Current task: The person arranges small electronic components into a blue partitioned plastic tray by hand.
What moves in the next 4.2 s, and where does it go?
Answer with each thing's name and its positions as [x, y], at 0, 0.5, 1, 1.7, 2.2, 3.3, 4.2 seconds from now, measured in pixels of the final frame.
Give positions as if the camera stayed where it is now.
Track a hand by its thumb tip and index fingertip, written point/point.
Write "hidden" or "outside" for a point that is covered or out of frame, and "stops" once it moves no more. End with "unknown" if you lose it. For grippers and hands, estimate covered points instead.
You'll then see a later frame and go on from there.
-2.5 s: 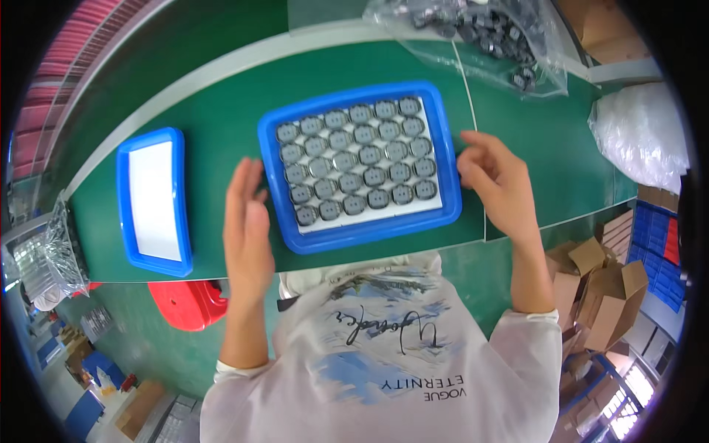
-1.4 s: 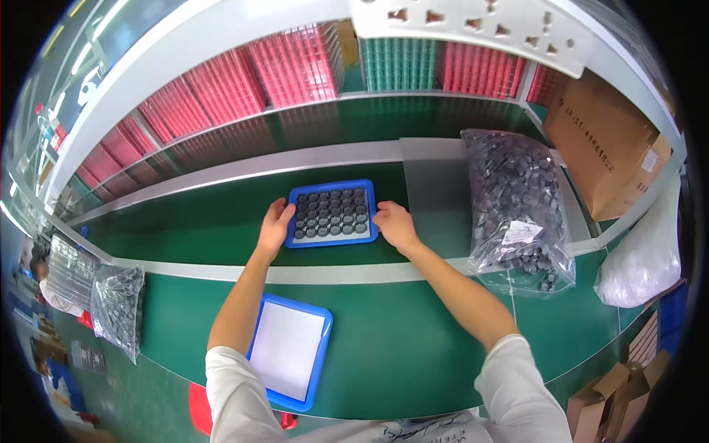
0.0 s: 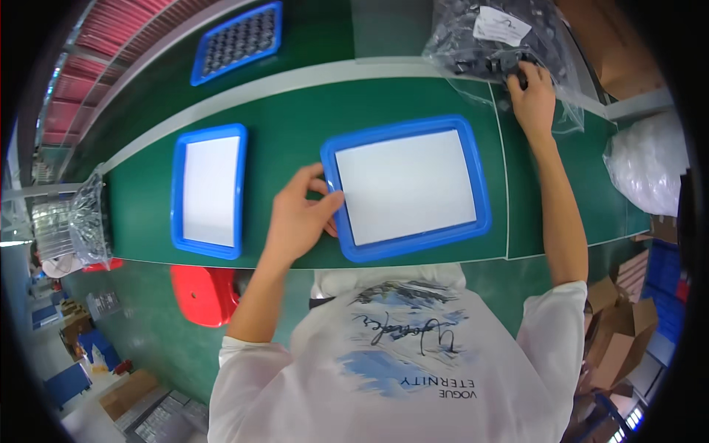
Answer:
small gray round component: hidden hidden [378, 198] [375, 173] [359, 148] [354, 144] [354, 144]
small gray round component: hidden hidden [393, 192] [386, 176] [390, 164] [374, 141] [374, 141]
left hand: [338, 195]/[329, 172] [381, 187]/[384, 162] [376, 210]/[371, 185] [366, 187]/[372, 169] [357, 164]/[370, 153] [402, 203]/[415, 182] [397, 151]/[403, 143]
right hand: [510, 73]/[520, 63] [406, 193]/[392, 169] [400, 206]/[387, 174] [388, 196]/[392, 174] [401, 181]/[404, 170] [448, 170]/[436, 152] [442, 157]/[448, 146]

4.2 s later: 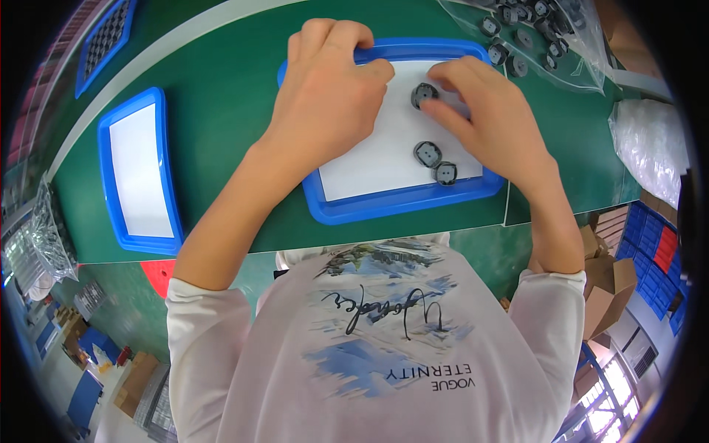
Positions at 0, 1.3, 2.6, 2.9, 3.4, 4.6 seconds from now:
small gray round component: [424, 96] [395, 74] stops
small gray round component: [428, 154] [428, 154] [438, 107] [431, 79] [422, 75] [422, 75]
small gray round component: hidden [460, 150] [456, 98] [451, 78] stops
small gray round component: [445, 173] [445, 173] [445, 173] [445, 173] [445, 173] [314, 110]
small gray round component: hidden hidden hidden hidden [501, 56] [492, 107]
left hand: [371, 88]/[379, 78] [390, 149]/[405, 131] [425, 122]/[428, 107] [410, 89]/[409, 90] [414, 116]/[429, 99] [305, 133]/[312, 114]
right hand: [433, 97]/[441, 84] [466, 162]/[461, 137] [466, 113]/[468, 103] [463, 93]/[462, 74] [512, 68]/[517, 52] [492, 130]/[499, 118]

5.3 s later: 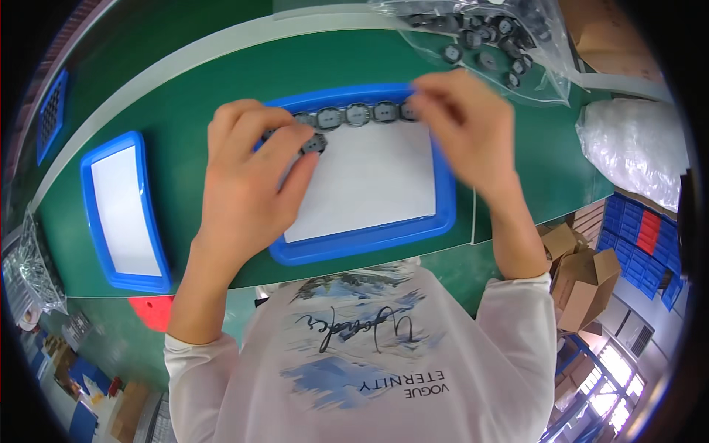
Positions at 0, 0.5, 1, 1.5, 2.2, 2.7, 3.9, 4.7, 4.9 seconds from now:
small gray round component: hidden hidden hidden [329, 194] [342, 138] stops
small gray round component: hidden [472, 88] [435, 194] [393, 169] [389, 162] [370, 135] stops
small gray round component: hidden hidden hidden hidden hidden hidden [426, 185] [420, 132] [424, 131]
left hand: [301, 162]/[306, 141] [306, 158]/[323, 148] [389, 227]/[404, 190] [318, 213]/[324, 194] [337, 157]/[336, 152] [335, 156]/[337, 145] [375, 203]/[392, 184] [385, 151]/[389, 143] [418, 90]/[425, 75]
right hand: [416, 106]/[417, 87] [466, 94]/[465, 74] [402, 201]/[413, 178] [403, 174]/[385, 165] [388, 170]/[392, 156] [387, 152]/[371, 142] [427, 180]/[421, 167] [427, 146]/[424, 136] [474, 68]/[481, 55]

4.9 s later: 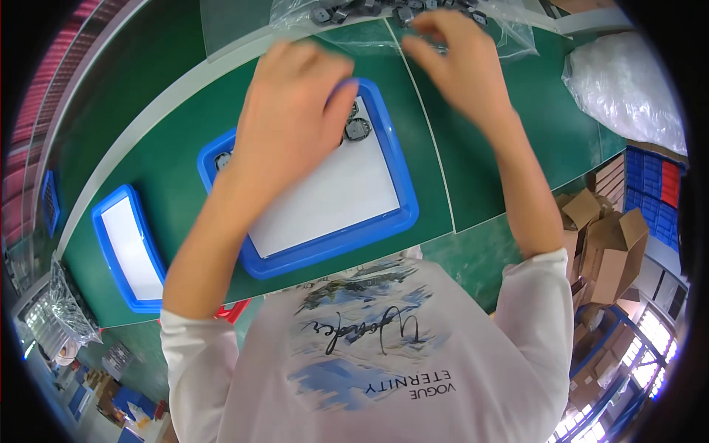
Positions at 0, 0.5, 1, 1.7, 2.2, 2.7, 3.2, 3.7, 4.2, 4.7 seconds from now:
small gray round component: hidden hidden [259, 231] [293, 244] [293, 244] [293, 244] [293, 244] [256, 227] [255, 213] [247, 192]
small gray round component: hidden [452, 90] [445, 79] [272, 208] [295, 206] [267, 194] stops
small gray round component: hidden hidden [258, 213] [282, 229] [282, 229] [282, 229] [282, 229] [297, 220] [313, 210] [301, 175]
left hand: [343, 87]/[343, 70] [289, 41]/[288, 28] [242, 230]/[244, 221] [249, 236]/[246, 224] [252, 192]/[245, 181] [245, 185]/[236, 175] [247, 210]/[239, 196] [244, 234]/[239, 229] [256, 226]/[254, 220] [252, 208]/[249, 202]
right hand: [410, 42]/[415, 25] [455, 90]/[457, 77] [464, 95]/[460, 79] [305, 220]/[289, 208] [321, 216]/[317, 205] [288, 207]/[283, 198] [286, 203]/[286, 193] [306, 220]/[313, 209] [328, 225]/[318, 212] [320, 189]/[306, 182]

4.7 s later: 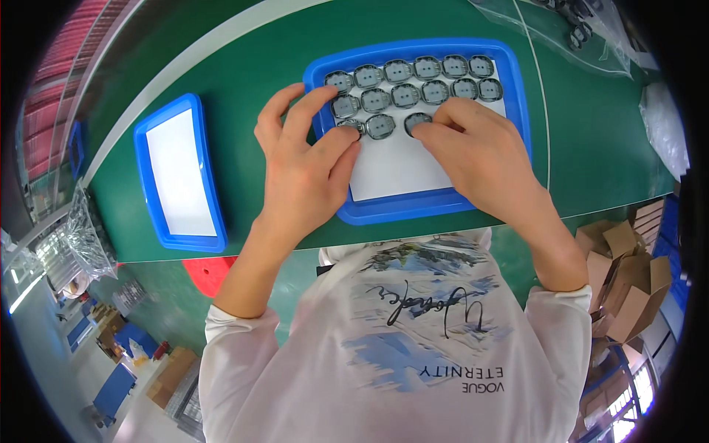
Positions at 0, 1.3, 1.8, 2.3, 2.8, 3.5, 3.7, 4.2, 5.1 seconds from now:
small gray round component: hidden [539, 282] [539, 282] [553, 238] [644, 253] [445, 133] [438, 124] stops
left hand: [349, 149]/[351, 139] [582, 186]/[615, 172] [632, 144]/[660, 124] [629, 145]/[648, 122] [530, 275]/[546, 246] [324, 180]/[312, 161] [321, 182]/[310, 162] [383, 155]/[362, 71] unknown
right hand: [435, 143]/[424, 132] [510, 254]/[508, 253] [520, 278]/[525, 281] [540, 233]/[540, 232] [632, 265]/[638, 248] [463, 149]/[454, 138] [455, 143]/[445, 131] [510, 40]/[508, 21] [553, 106]/[564, 94]

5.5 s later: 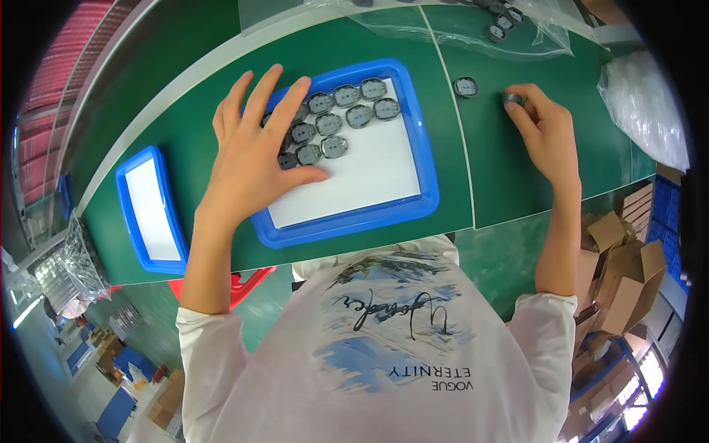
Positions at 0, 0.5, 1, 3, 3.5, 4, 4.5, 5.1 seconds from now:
small gray round component: [513, 100] [510, 82] [511, 87] [380, 137] [383, 136] [394, 126] stops
small gray round component: hidden outside outside [363, 141] [364, 140] [361, 132] stops
left hand: [307, 175]/[307, 84] [322, 162]/[331, 82] [385, 67]/[385, 30] [359, 154]/[363, 139] [359, 153]/[359, 139] [373, 132]/[365, 116] [361, 151]/[378, 97] [387, 134]/[400, 66]
right hand: [509, 106]/[509, 92] [502, 85]/[514, 76] [502, 94]/[507, 83] [399, 140]/[391, 121] [394, 144]/[385, 121] [481, 106]/[478, 82] [477, 117]/[475, 101] [475, 119]/[474, 105]

